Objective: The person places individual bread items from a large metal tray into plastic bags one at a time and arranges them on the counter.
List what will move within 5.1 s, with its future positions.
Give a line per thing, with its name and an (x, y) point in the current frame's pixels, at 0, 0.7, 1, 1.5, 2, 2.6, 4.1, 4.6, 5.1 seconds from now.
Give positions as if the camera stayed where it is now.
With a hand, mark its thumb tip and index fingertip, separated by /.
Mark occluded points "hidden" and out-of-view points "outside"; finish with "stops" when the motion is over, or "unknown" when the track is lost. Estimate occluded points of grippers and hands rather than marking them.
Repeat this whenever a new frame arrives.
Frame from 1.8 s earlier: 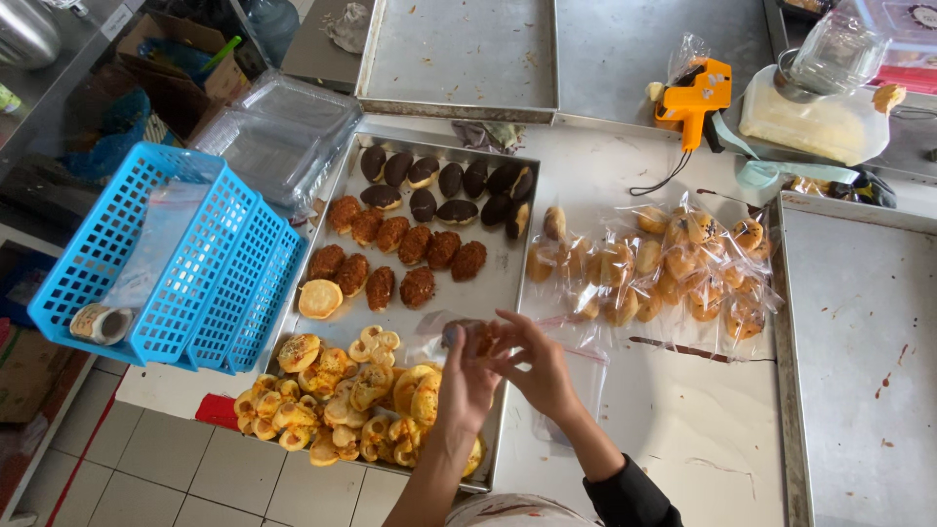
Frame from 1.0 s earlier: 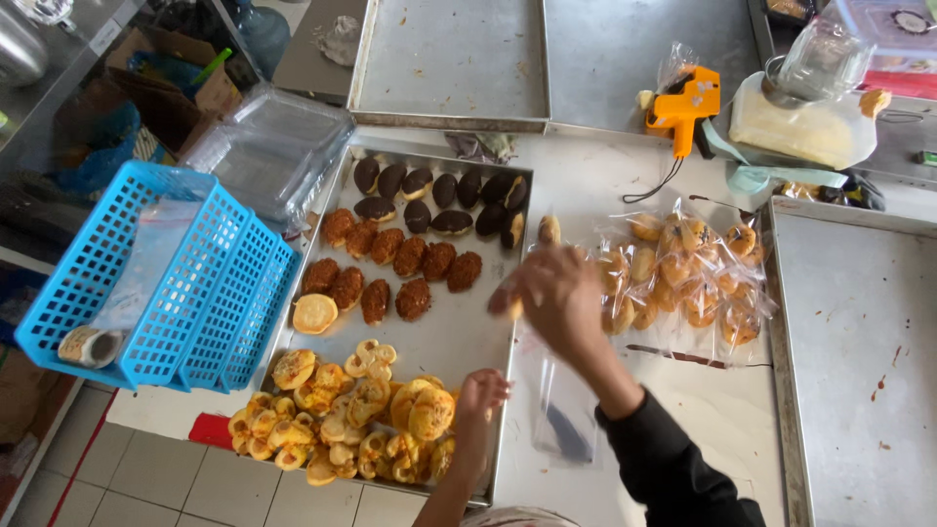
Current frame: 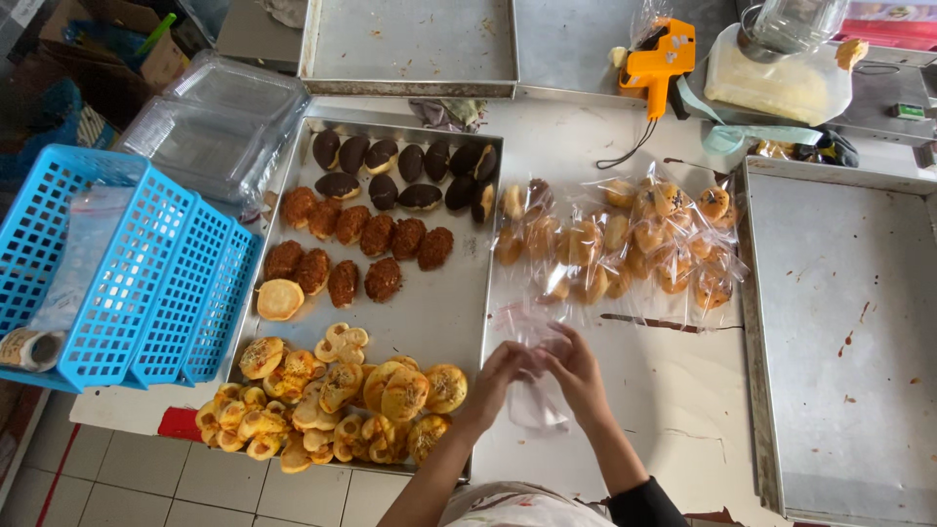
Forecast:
brown floss-topped bun: (384, 280) (384, 280) (376, 286) (382, 304) (395, 317) (403, 340) (466, 256) (524, 172) (524, 172)
clear plastic bag: (533, 366) (417, 362) (348, 376) (312, 349) (343, 351) (390, 346) (469, 253) (525, 176) (522, 176)
left hand: (515, 350)/(529, 355) (416, 360)/(417, 355) (346, 371)/(340, 362) (309, 363)/(297, 353) (346, 343)/(329, 331) (377, 352)/(367, 338) (457, 355)/(467, 352) (560, 361)/(540, 352) (542, 359)/(517, 327)
right hand: (542, 353)/(544, 328) (519, 350)/(531, 325) (403, 289)/(371, 265) (401, 314)/(376, 274) (408, 336)/(415, 279) (404, 359)/(388, 280) (474, 232)/(472, 233) (535, 201)/(537, 186) (521, 380)/(545, 319)

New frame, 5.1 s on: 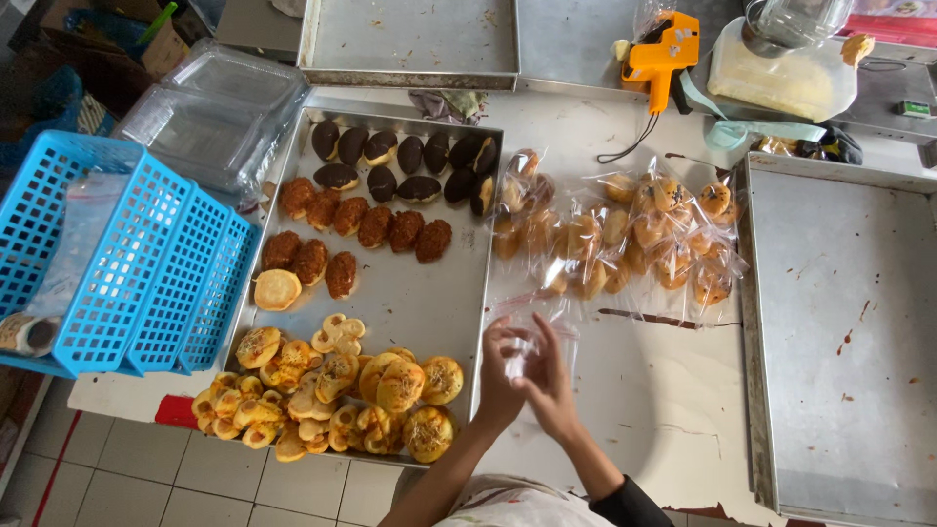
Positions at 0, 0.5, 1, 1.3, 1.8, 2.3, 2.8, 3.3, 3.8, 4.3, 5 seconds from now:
brown floss-topped bun: (341, 274) (341, 274) (341, 274) (341, 274) (341, 274) (341, 274) (341, 274) (348, 291) (380, 307) (439, 328) (567, 158)
clear plastic bag: (527, 348) (411, 385) (374, 366) (350, 383) (336, 384) (348, 383) (270, 360) (278, 338) (345, 330) (438, 332) (564, 160)
left hand: (537, 356)/(513, 323) (409, 351)/(414, 351) (368, 369)/(375, 365) (361, 372)/(360, 368) (342, 373)/(356, 352) (350, 367)/(375, 364) (246, 358)/(251, 349) (249, 340)/(260, 333) (333, 317)/(339, 313) (460, 346)/(434, 292) (537, 373)/(518, 354)
right hand: (515, 377)/(541, 316) (499, 374)/(515, 338) (393, 346)/(398, 309) (356, 373)/(343, 355) (367, 355)/(349, 327) (349, 388)/(350, 381) (361, 276)/(325, 247) (359, 301)/(344, 249) (384, 322)/(417, 258) (452, 312)/(458, 281) (567, 135)/(567, 139)

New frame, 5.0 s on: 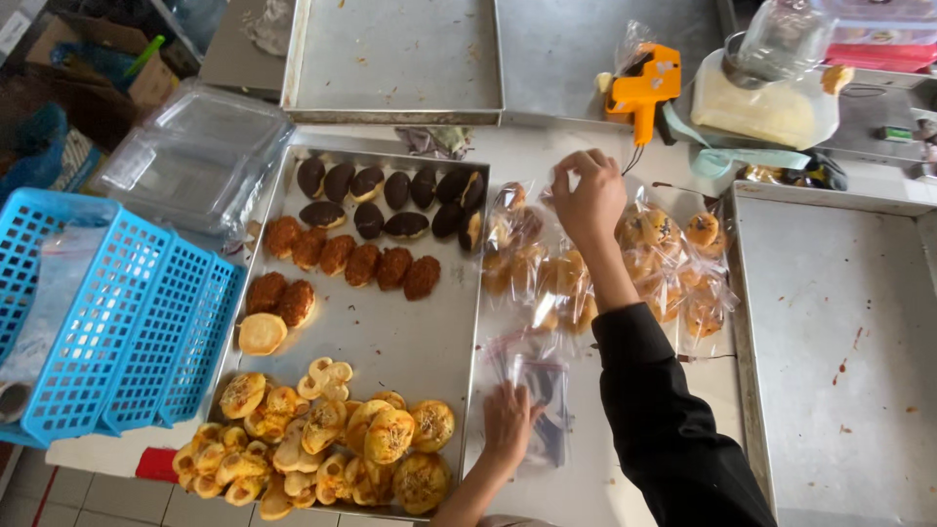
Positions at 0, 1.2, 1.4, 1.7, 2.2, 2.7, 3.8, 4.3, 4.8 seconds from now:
brown floss-topped bun: (564, 193) (556, 215) stops
brown floss-topped bun: (296, 303) (296, 303) (296, 303) (306, 307) (318, 314) (375, 364) (474, 380) (462, 388) (546, 203)
clear plastic bag: (561, 196) (556, 218) stops
clear plastic bag: (527, 388) (443, 399) (319, 407) (264, 432) (267, 403) (369, 396) (467, 383) (464, 378) (546, 206)
left hand: (543, 410)/(522, 391) (440, 405)/(442, 402) (317, 434)/(319, 424) (250, 451)/(252, 441) (250, 419)/(259, 417) (352, 394)/(356, 410) (448, 374)/(470, 377) (449, 357)/(474, 357) (552, 411)/(526, 404)
right hand: (562, 172)/(562, 176) (486, 378)/(485, 361) (375, 348)/(367, 314) (331, 323)/(299, 269) (330, 335)/(325, 268) (401, 388)/(377, 283) (481, 403)/(466, 303) (476, 372)/(472, 356) (561, 157)/(564, 173)

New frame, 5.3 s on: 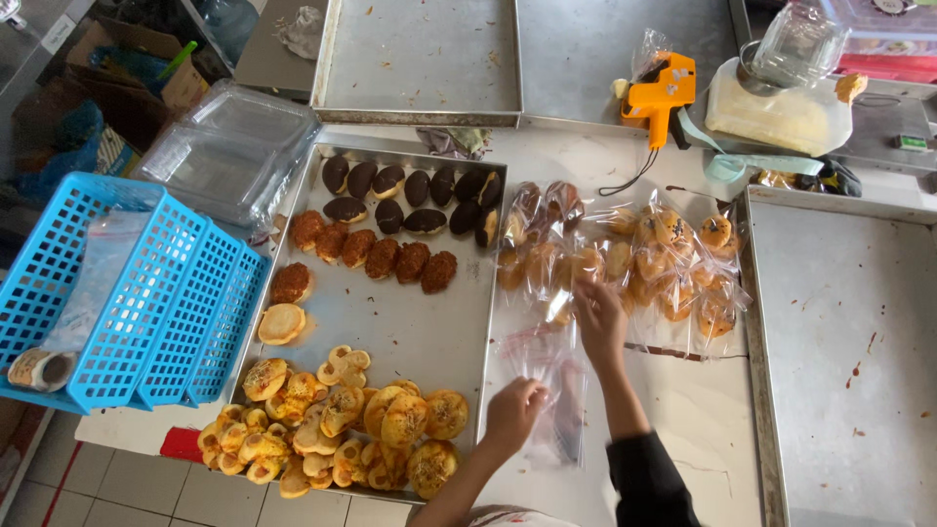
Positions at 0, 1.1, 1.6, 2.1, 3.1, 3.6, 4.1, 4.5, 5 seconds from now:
brown floss-topped bun: (290, 284) (290, 284) (290, 284) (290, 284) (290, 284) (290, 295) (345, 313) (452, 343) (475, 373)
clear plastic bag: (545, 384) (523, 386) (431, 384) (385, 388) (276, 370) (241, 416) (283, 368) (398, 375) (458, 379)
left hand: (543, 394)/(540, 393) (500, 391)/(506, 392) (424, 383)/(425, 379) (386, 375)/(382, 370) (259, 374)/(269, 364) (225, 425)/(238, 417) (261, 368)/(269, 358) (394, 374)/(397, 368) (463, 384)/(464, 358)
right hand: (580, 293)/(579, 280) (518, 383)/(554, 344) (535, 378)/(562, 349) (422, 345)/(424, 337) (312, 350)/(292, 331) (309, 309)/(279, 260) (356, 332)/(372, 255) (457, 371)/(488, 291) (472, 396)/(492, 329)

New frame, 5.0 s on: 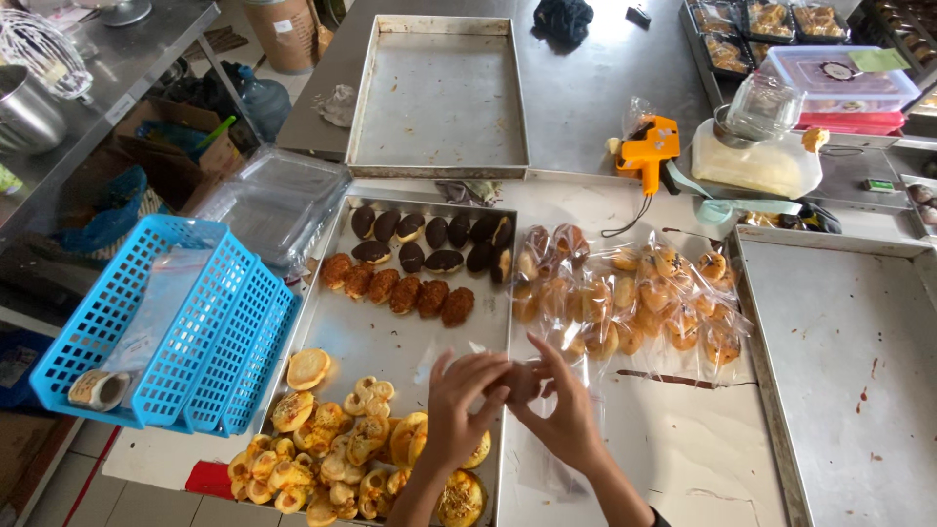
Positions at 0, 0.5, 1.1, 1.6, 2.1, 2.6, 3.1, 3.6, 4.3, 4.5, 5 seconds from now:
brown floss-topped bun: (515, 381) (486, 384) (531, 229) (545, 226) stops
brown floss-topped bun: (457, 306) (457, 306) (457, 306) (457, 306) (457, 306) (457, 306) (457, 306) (457, 304) (460, 341) (461, 346) (477, 347)
clear plastic bag: (501, 384) (474, 376) (535, 229) (545, 230) stops
clear plastic bag: hidden hidden (571, 422) (565, 412) (559, 423) (468, 408) (416, 396) (394, 384) (387, 367) (394, 362) (435, 354)
left hand: (506, 388)/(505, 365) (458, 364)/(478, 353) (581, 421)/(554, 424) (563, 425)/(553, 425) (547, 400)/(549, 396) (476, 410)/(474, 402) (420, 384)/(424, 401) (391, 376)/(394, 373) (380, 361)/(383, 358) (386, 357)/(389, 354) (431, 365)/(432, 360)
right hand: (512, 404)/(531, 337) (507, 411)/(521, 350) (555, 212)/(552, 211) (559, 290)/(564, 268) (576, 409)/(573, 405) (477, 402)/(489, 364) (416, 399)/(415, 392) (456, 327)/(448, 294) (468, 347)/(462, 311) (467, 357)/(467, 328) (485, 363)/(491, 339)

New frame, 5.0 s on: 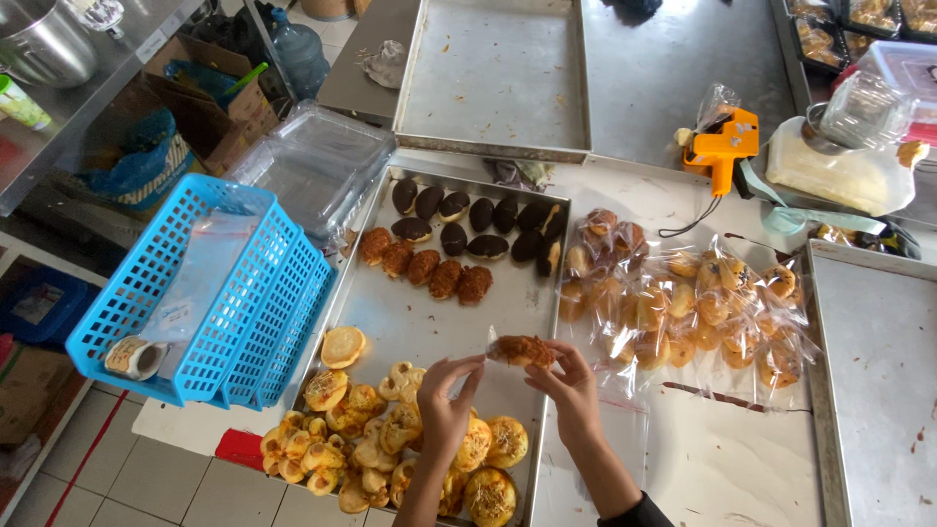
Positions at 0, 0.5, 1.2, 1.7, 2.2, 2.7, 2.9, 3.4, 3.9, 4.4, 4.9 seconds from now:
brown floss-topped bun: (523, 351) (522, 360) (517, 366) (535, 353) (606, 214) stops
brown floss-topped bun: (473, 285) (473, 285) (473, 285) (473, 285) (473, 285) (473, 285) (473, 285) (473, 285) (473, 285) (465, 280) (482, 329)
clear plastic bag: (483, 359) (508, 367) (513, 370) (546, 341) (606, 218) stops
clear plastic bag: hidden hidden hidden hidden (589, 412) (600, 405) (586, 419) (501, 385) (434, 386) (414, 366) (435, 354)
left hand: (479, 370)/(479, 364) (511, 389)/(505, 359) (518, 382)/(511, 350) (540, 376)/(503, 327) (599, 420)/(578, 411) (575, 413)/(573, 407) (567, 403)/(565, 403) (491, 392)/(485, 375) (438, 366)/(442, 363) (408, 353)/(409, 350) (435, 340)/(438, 335)
right hand: (533, 370)/(541, 346) (533, 374)/(539, 354) (514, 383)/(529, 349) (559, 310)/(555, 310) (608, 233)/(611, 228) (636, 381)/(640, 366) (609, 427)/(612, 411) (538, 381)/(526, 356) (445, 365)/(443, 361) (475, 298)/(466, 254) (483, 344)/(493, 303)

